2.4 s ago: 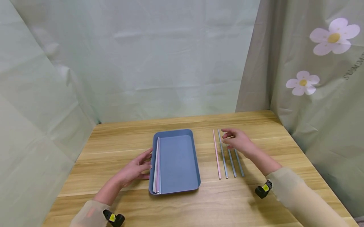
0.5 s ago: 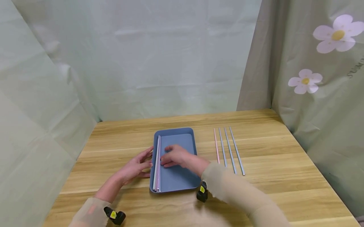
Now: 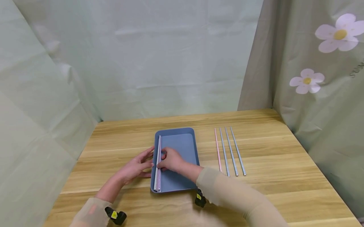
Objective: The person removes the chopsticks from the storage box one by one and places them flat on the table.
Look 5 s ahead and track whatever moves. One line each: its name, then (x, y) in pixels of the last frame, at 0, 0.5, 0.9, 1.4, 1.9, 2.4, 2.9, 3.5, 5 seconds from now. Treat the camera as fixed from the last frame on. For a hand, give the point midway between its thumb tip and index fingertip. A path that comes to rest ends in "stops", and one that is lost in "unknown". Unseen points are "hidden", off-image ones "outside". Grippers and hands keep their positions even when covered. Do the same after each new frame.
purple chopstick: (160, 163) (160, 164) (161, 163) (162, 163) (161, 163) (165, 159) (175, 149) (202, 142) (247, 149)
right hand: (152, 159) (153, 160) (153, 158) (156, 156) (154, 158) (158, 152) (169, 143) (197, 135) (239, 142)

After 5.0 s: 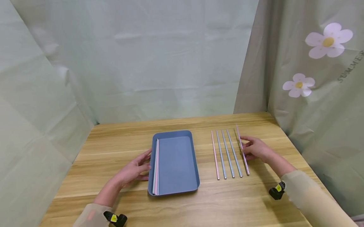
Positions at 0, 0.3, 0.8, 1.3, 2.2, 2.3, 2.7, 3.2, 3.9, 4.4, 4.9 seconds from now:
right hand: (235, 144) (234, 145) (233, 147) (234, 148) (225, 136) (221, 136) (201, 136) (176, 144) (158, 157) (152, 160) (151, 162)

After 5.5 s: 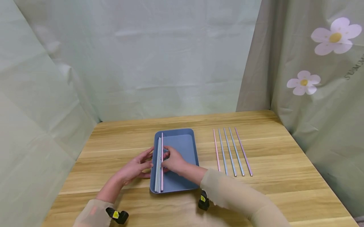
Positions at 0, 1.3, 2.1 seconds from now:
pink chopstick: (162, 161) (185, 145) hidden
right hand: (155, 155) (178, 140) unknown

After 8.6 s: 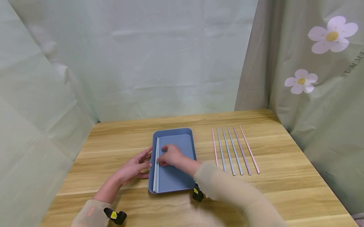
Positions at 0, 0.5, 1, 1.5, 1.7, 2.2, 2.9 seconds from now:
pale green chopstick: (156, 164) (156, 164) (159, 163) (160, 160) (162, 159) (169, 152) hidden
right hand: (153, 155) (150, 158) (152, 157) (153, 154) (154, 153) (162, 145) unknown

